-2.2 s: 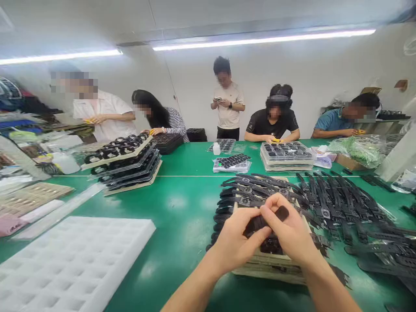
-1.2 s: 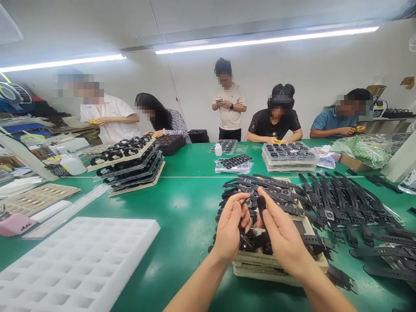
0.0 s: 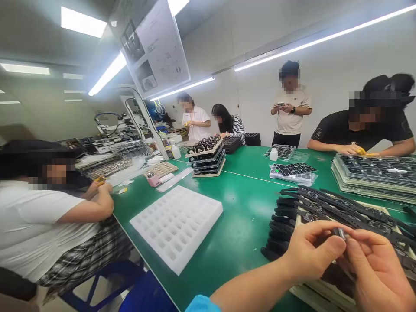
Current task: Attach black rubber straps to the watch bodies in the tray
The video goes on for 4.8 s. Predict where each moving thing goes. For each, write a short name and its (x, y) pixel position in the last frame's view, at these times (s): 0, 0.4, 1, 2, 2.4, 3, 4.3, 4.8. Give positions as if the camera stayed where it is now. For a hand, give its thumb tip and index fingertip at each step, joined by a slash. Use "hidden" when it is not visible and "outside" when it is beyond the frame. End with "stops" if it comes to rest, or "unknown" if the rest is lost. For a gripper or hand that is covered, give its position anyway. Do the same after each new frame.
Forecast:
black watch with rubber strap: (341, 251) (342, 247) (340, 254) (358, 266) (330, 241) (355, 244) (334, 240) (337, 240)
left hand: (346, 240)/(349, 231) (343, 239)/(338, 220) (356, 252)/(353, 247) (358, 242)/(367, 268) (325, 216)/(343, 232) (351, 243)/(352, 232) (323, 223)/(320, 217) (325, 225)/(325, 220)
right hand: (346, 238)/(348, 235) (350, 233)/(345, 230) (350, 238)/(336, 229) (379, 224)/(374, 220) (334, 236)/(338, 254) (362, 228)/(349, 228) (333, 246)/(338, 217) (335, 245)/(330, 220)

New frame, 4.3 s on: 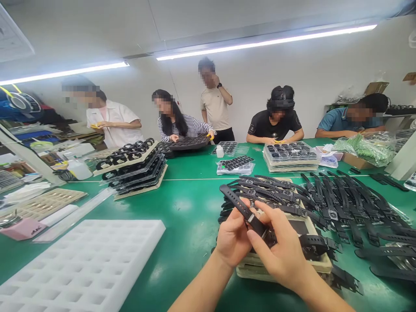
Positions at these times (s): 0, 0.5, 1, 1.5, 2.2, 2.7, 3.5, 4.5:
black watch with rubber strap: (254, 225) (256, 224) (256, 221) (264, 219) (264, 219) (261, 220) (255, 220) (265, 219)
left hand: (246, 214)/(246, 207) (247, 215)/(250, 208) (264, 217)/(257, 215) (263, 220)/(256, 217) (262, 216)/(254, 216) (264, 217)/(253, 213) (243, 207)/(245, 203) (261, 219)/(263, 211)
right hand: (254, 230)/(254, 205) (256, 229)/(250, 209) (265, 219)/(259, 217) (271, 209)/(272, 230) (269, 214)/(276, 236) (267, 212)/(271, 232) (256, 224)/(254, 210) (272, 211)/(266, 209)

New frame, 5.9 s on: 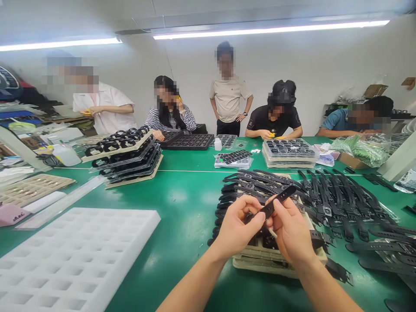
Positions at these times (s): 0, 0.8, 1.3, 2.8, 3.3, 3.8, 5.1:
black watch with rubber strap: (265, 214) (252, 215) (257, 222) (269, 218) (266, 215) (266, 216) (271, 221)
left hand: (268, 215)/(261, 212) (252, 219)/(245, 214) (262, 229)/(256, 216) (270, 219)/(264, 208) (266, 214)/(263, 202) (267, 212)/(262, 206) (267, 218)/(266, 215)
right hand: (273, 200)/(269, 203) (259, 215)/(254, 216) (260, 223)/(250, 206) (280, 208)/(274, 211) (270, 207)/(264, 208) (271, 207)/(267, 207) (268, 215)/(265, 211)

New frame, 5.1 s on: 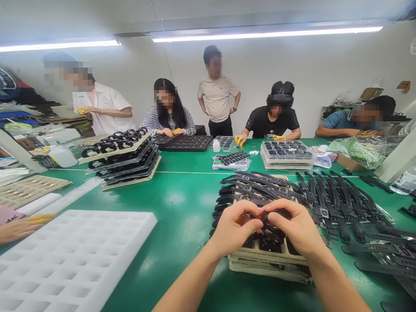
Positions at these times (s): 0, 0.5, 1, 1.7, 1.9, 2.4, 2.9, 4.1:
black watch with rubber strap: (266, 224) (277, 230) (280, 240) (265, 241) (265, 241) (265, 241) (265, 241) hidden
black watch with rubber strap: hidden (249, 199) (249, 199) (249, 199) (250, 200) (223, 198) (216, 224) (256, 222)
left hand: (263, 221)/(262, 217) (264, 232)/(279, 229) (262, 240)/(277, 238) (231, 209)/(242, 206) (232, 209)/(243, 208) (238, 203)/(243, 195) (224, 209)/(230, 212) (264, 227)/(263, 212)
right hand: (265, 217)/(262, 213) (273, 222)/(278, 221) (294, 226)/(288, 225) (273, 202)/(272, 201) (260, 205)/(262, 203) (243, 188)/(237, 197) (247, 197)/(240, 196) (260, 208)/(254, 216)

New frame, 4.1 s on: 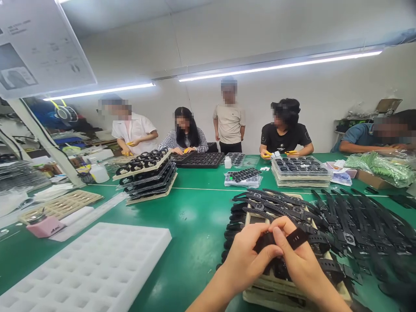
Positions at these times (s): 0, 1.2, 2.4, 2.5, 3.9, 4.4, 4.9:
black watch with rubber strap: (270, 241) (274, 241) (265, 239) (262, 239) (279, 262) (291, 262) (291, 262)
left hand: (279, 248)/(277, 232) (276, 244)/(282, 230) (265, 228)/(270, 223) (262, 227)/(268, 222) (281, 237)/(287, 261) (284, 244)/(298, 270) (285, 245)/(299, 271)
right hand: (274, 228)/(269, 236) (280, 224)/(275, 220) (270, 237)/(268, 234) (267, 237)/(265, 233) (279, 218)/(278, 232) (293, 206)/(286, 215) (290, 207)/(285, 215)

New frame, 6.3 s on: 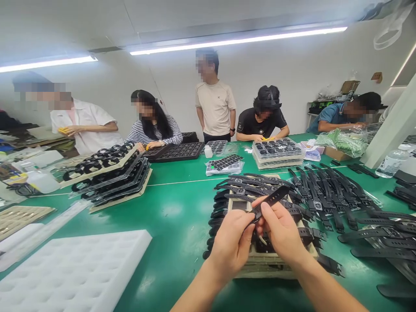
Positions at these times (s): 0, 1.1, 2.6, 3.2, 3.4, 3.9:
black watch with rubber strap: (257, 217) (249, 220) (264, 226) (268, 229) (268, 229) (256, 223)
left hand: (252, 229)/(261, 217) (249, 227)/(250, 207) (273, 235)/(268, 219) (274, 241)/(273, 223) (273, 239)/(269, 220) (259, 224)/(255, 212)
right hand: (265, 202)/(253, 207) (252, 218)/(247, 214) (276, 216)/(264, 212) (286, 216)/(277, 212) (286, 214)/(277, 210) (267, 215)/(261, 219)

